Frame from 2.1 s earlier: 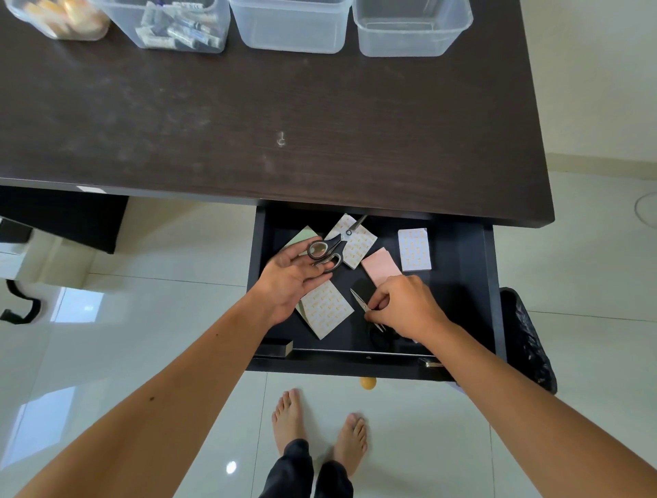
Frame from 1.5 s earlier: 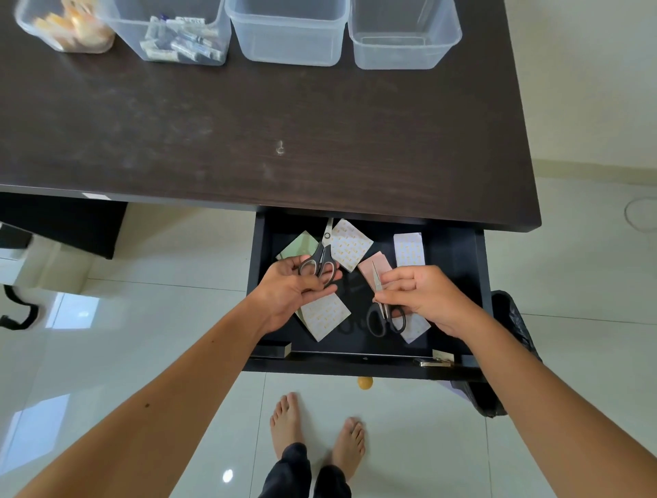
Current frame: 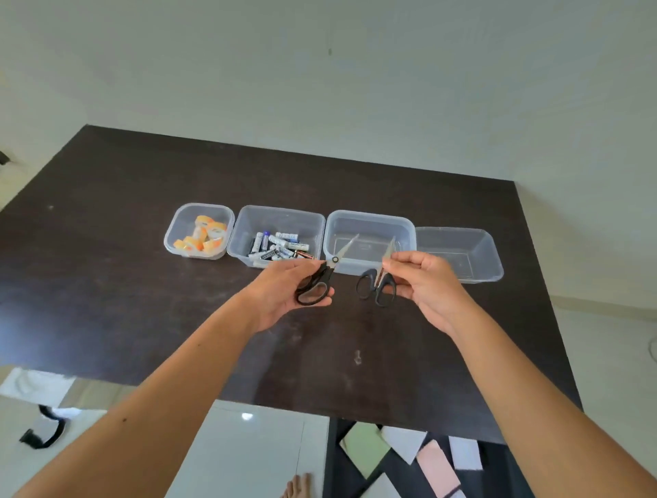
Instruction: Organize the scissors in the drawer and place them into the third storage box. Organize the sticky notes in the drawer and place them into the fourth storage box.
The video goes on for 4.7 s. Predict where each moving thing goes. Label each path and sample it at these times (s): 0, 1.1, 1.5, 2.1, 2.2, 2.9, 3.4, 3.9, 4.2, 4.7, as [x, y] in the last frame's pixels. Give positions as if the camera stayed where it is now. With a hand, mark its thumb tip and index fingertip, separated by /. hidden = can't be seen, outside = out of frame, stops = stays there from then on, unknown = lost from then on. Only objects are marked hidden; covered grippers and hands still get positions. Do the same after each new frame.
black-handled scissors with open blades: [324, 271] [355, 227] [375, 240] [363, 261] stops
black-handled scissors: [380, 277] [376, 256] [376, 256] [376, 256] [376, 256] [376, 256] hidden hidden hidden hidden
white patterned square sticky note pad: [403, 442] [403, 442] [403, 442] [403, 442] [403, 442] [403, 442] [403, 442] [403, 442] [406, 439] [402, 459]
left hand: [318, 266]/[330, 275] [348, 219]/[353, 218] [370, 232]/[369, 230] [357, 222]/[368, 223] [354, 222]/[367, 222] [373, 381]/[381, 377] [385, 487]/[386, 476] [382, 475]/[381, 465] [380, 467]/[382, 457] [394, 474]/[387, 462]
right hand: [384, 265]/[382, 263] [398, 249]/[397, 242] [419, 247]/[416, 242] [415, 256]/[411, 249] [415, 259]/[411, 253] [462, 423]/[455, 409] outside [431, 471]/[430, 461] [415, 447]/[421, 419] [419, 460]/[420, 444]

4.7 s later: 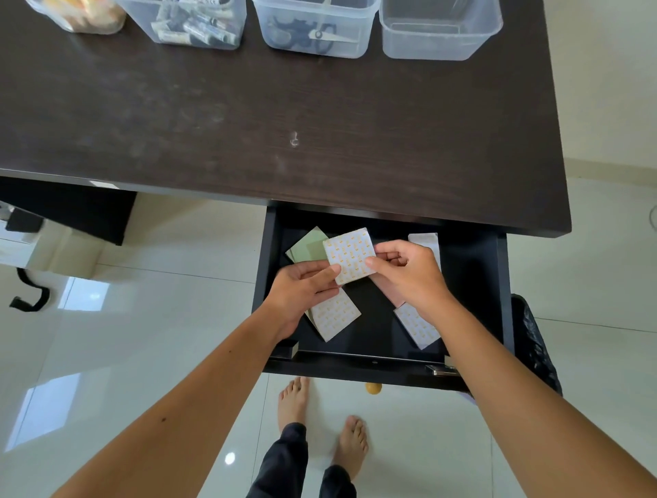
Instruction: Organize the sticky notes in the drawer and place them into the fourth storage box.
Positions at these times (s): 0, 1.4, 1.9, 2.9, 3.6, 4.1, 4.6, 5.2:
white patterned square sticky note pad: [350, 256] [330, 254] [337, 261] hidden hidden hidden hidden hidden
pale green patterned square sticky note pad: [334, 313] [342, 319] [377, 280] [349, 268] [319, 259] [316, 260] [338, 264] [352, 261]
green sticky note pad: [310, 249] [310, 249] [310, 249] [310, 249] [310, 249] [344, 256] [411, 270] [403, 266]
left hand: [340, 269]/[337, 266] [322, 264]/[326, 255] [329, 268]/[335, 259] [347, 286]/[335, 242] [306, 272]/[298, 243] [304, 273]/[296, 248] [333, 280]/[322, 253] [370, 279]/[357, 251]
right hand: [370, 260]/[374, 248] [355, 317]/[350, 301] [398, 281]/[393, 267] [365, 269]/[366, 256] [337, 269]/[330, 250] [350, 258]/[350, 246] [432, 277]/[426, 264] [426, 271]/[422, 250]

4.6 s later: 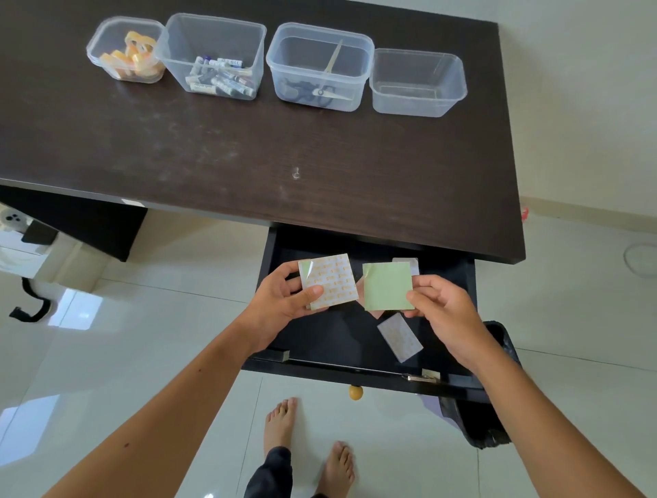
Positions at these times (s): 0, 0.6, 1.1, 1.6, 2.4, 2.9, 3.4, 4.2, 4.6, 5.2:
pale green patterned square sticky note pad: [328, 281] [342, 280] [334, 275] hidden hidden hidden hidden hidden hidden hidden
green sticky note pad: [388, 285] [389, 284] [369, 286] [349, 283] [336, 286] [342, 286] [352, 289] [352, 287] [351, 296] [340, 293]
pink sticky note pad: [366, 300] [366, 300] [366, 300] [366, 300] [386, 284] [373, 275] [363, 279] [354, 276] [352, 280] [341, 278]
lavender patterned sticky note pad: [409, 265] [409, 265] [409, 265] [409, 265] [409, 265] [409, 265] [409, 265] [409, 265] [409, 265] [395, 276]
left hand: [322, 292]/[314, 270] [353, 291]/[344, 269] [353, 289]/[345, 264] [336, 285]/[333, 263] [325, 290]/[320, 271] [337, 289]/[333, 267] [343, 288]/[338, 260] [348, 286]/[339, 258] [344, 289]/[339, 265] [333, 286]/[328, 264]
right hand: [408, 294]/[404, 283] [402, 288]/[399, 270] [382, 287]/[381, 267] [401, 308]/[400, 298] [401, 291]/[404, 282] [390, 269]/[386, 260] [377, 272]/[375, 263] [370, 268]/[376, 256] [395, 268]/[391, 261] [398, 285]/[409, 272]

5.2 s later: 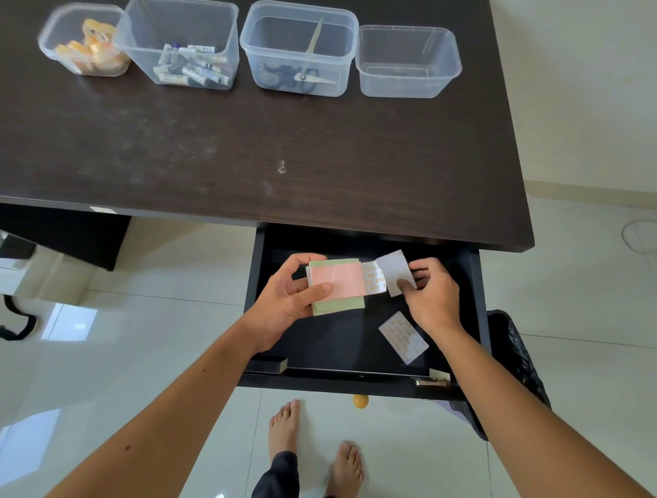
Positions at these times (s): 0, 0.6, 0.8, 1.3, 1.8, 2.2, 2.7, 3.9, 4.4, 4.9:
green sticky note pad: [339, 301] [347, 307] [354, 312] [353, 313] [352, 311] [353, 311] [344, 310] [344, 297] [319, 232] [400, 95]
pink sticky note pad: [339, 280] [344, 283] [338, 284] [329, 284] [326, 280] [327, 280] [319, 280] [316, 263] [286, 191] [381, 50]
lavender patterned sticky note pad: [396, 272] [398, 286] [378, 289] [360, 294] [360, 292] [360, 291] [351, 291] hidden hidden hidden
lavender patterned sticky note pad: [403, 338] [403, 338] [403, 338] [403, 338] [403, 338] [398, 340] [413, 316] [363, 267] [340, 186] [428, 36]
left hand: [331, 289]/[324, 264] [341, 292]/[335, 265] [348, 298]/[341, 268] [346, 297]/[339, 270] [345, 294]/[339, 269] [345, 295]/[339, 271] [337, 294]/[330, 270] [333, 278]/[324, 246] [301, 197]/[302, 194] [391, 27]/[386, 48]
right hand: [399, 281]/[410, 267] [409, 267]/[398, 262] [383, 275]/[377, 262] [368, 279]/[375, 265] [401, 305]/[406, 296] [392, 343]/[400, 321] [411, 306]/[408, 293] [364, 254]/[359, 261] [339, 171]/[332, 186] [431, 22]/[421, 55]

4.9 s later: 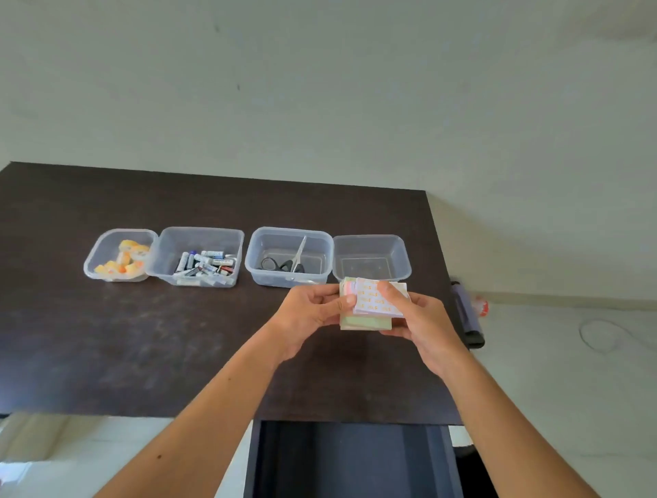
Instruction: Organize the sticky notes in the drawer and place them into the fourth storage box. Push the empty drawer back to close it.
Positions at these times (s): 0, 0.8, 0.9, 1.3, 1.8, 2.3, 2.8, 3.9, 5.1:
green sticky note pad: [365, 321] [371, 270] [371, 271] [367, 273] stops
pink sticky note pad: [349, 289] hidden hidden hidden [360, 263] stops
lavender patterned sticky note pad: [380, 298] [374, 249] [375, 250] [368, 253] stops
black drawer with yellow knob: [352, 467] [352, 467] [352, 467] [352, 467] [352, 467] [352, 467] [352, 467] [350, 417] [346, 389]
left hand: [354, 299]/[352, 292] [359, 249]/[367, 254] [358, 254]/[366, 257] [357, 251]/[364, 254] [352, 261]/[346, 257] [357, 362]/[353, 343] outside outside/[300, 497] [309, 422]/[281, 407]
right hand: [381, 286]/[377, 293] [376, 237]/[378, 250] [375, 240]/[376, 253] [381, 247]/[381, 249] [394, 259]/[397, 254] [405, 352]/[406, 342] outside outside [381, 422]/[409, 411]

